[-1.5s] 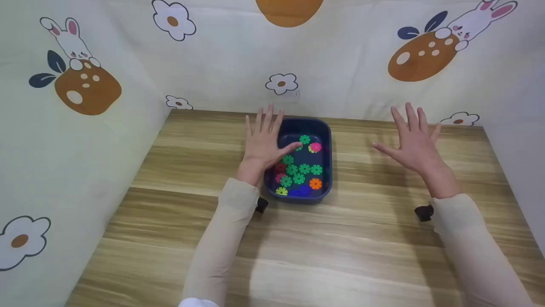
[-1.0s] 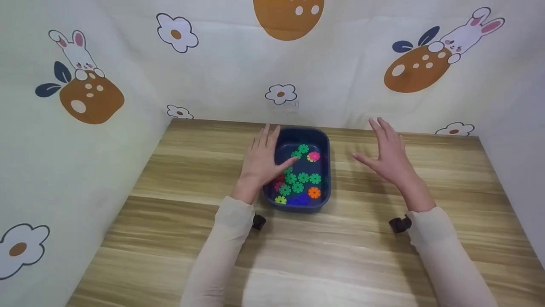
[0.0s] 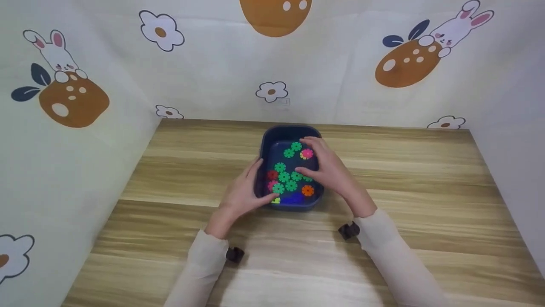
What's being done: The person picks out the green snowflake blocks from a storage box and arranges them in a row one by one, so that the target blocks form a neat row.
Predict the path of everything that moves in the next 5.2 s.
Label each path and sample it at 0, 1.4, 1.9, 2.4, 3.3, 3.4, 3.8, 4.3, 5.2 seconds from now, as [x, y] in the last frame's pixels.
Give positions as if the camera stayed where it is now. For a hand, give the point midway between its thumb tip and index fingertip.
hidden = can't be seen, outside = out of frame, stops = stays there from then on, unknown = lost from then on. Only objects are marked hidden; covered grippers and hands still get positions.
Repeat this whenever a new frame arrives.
green snowflake block: [278, 188] [278, 189] [276, 188] [274, 184] [291, 162] [294, 160] [305, 148] [325, 139] [346, 139]
right hand: [295, 157] [275, 192] [271, 187] [270, 181] [289, 160] [292, 158] [306, 147] [326, 138] [348, 140]

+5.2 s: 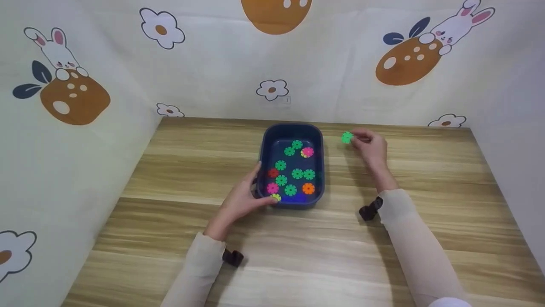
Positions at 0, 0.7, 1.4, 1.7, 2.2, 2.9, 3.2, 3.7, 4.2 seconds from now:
green snowflake block: [347, 137] [348, 146] stops
right hand: [348, 139] [350, 147] [351, 147] [352, 145] [351, 142] [345, 142] [340, 143] [332, 144] [324, 144]

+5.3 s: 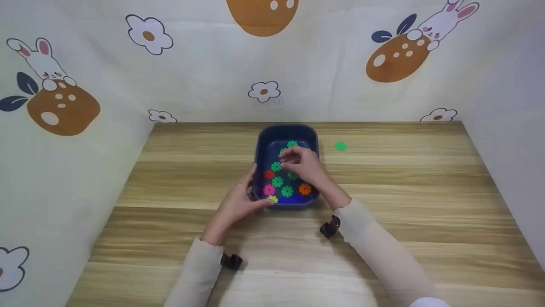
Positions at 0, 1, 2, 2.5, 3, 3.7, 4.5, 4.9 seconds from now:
green snowflake block: [278, 182] [277, 183] [273, 182] [278, 169] [290, 158] [311, 139] [339, 135] [347, 139]
right hand: [277, 164] [275, 185] [270, 180] [276, 166] [288, 155] [311, 136] [340, 135] [349, 139]

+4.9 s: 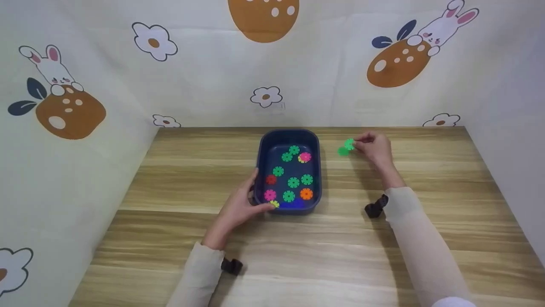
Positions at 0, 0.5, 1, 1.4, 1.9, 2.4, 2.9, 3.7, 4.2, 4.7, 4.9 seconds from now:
right hand: [351, 144] [355, 150] [356, 151] [358, 150] [355, 149] [349, 149] [341, 150] [319, 155] [296, 167] [276, 193] [280, 199]

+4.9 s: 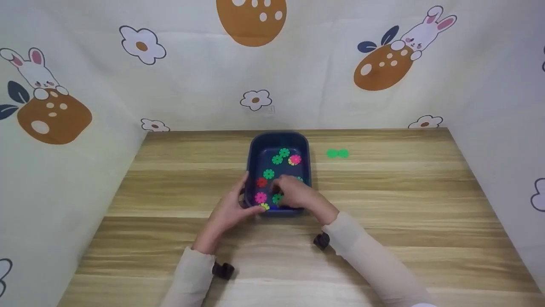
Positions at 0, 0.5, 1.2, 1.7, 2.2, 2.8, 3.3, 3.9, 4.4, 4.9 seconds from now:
green snowflake block: [278, 200] [277, 201] [274, 200] [269, 191] [279, 171] [313, 149] [339, 142] [355, 146] [356, 152] [355, 154]
right hand: [271, 201] [274, 203] [270, 198] [266, 189] [278, 169] [314, 147] [339, 141] [356, 146] [358, 153] [356, 154]

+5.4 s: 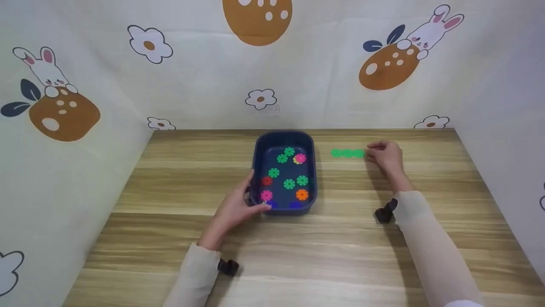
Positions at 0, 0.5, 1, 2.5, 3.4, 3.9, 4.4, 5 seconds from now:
green snowflake block: [273, 173] [273, 173] [273, 173] [273, 173] [273, 173] [276, 182] [275, 183] [271, 184]
right hand: [364, 151] [357, 145] [344, 140] [287, 151] [271, 173] [273, 184] [271, 185] [268, 181]

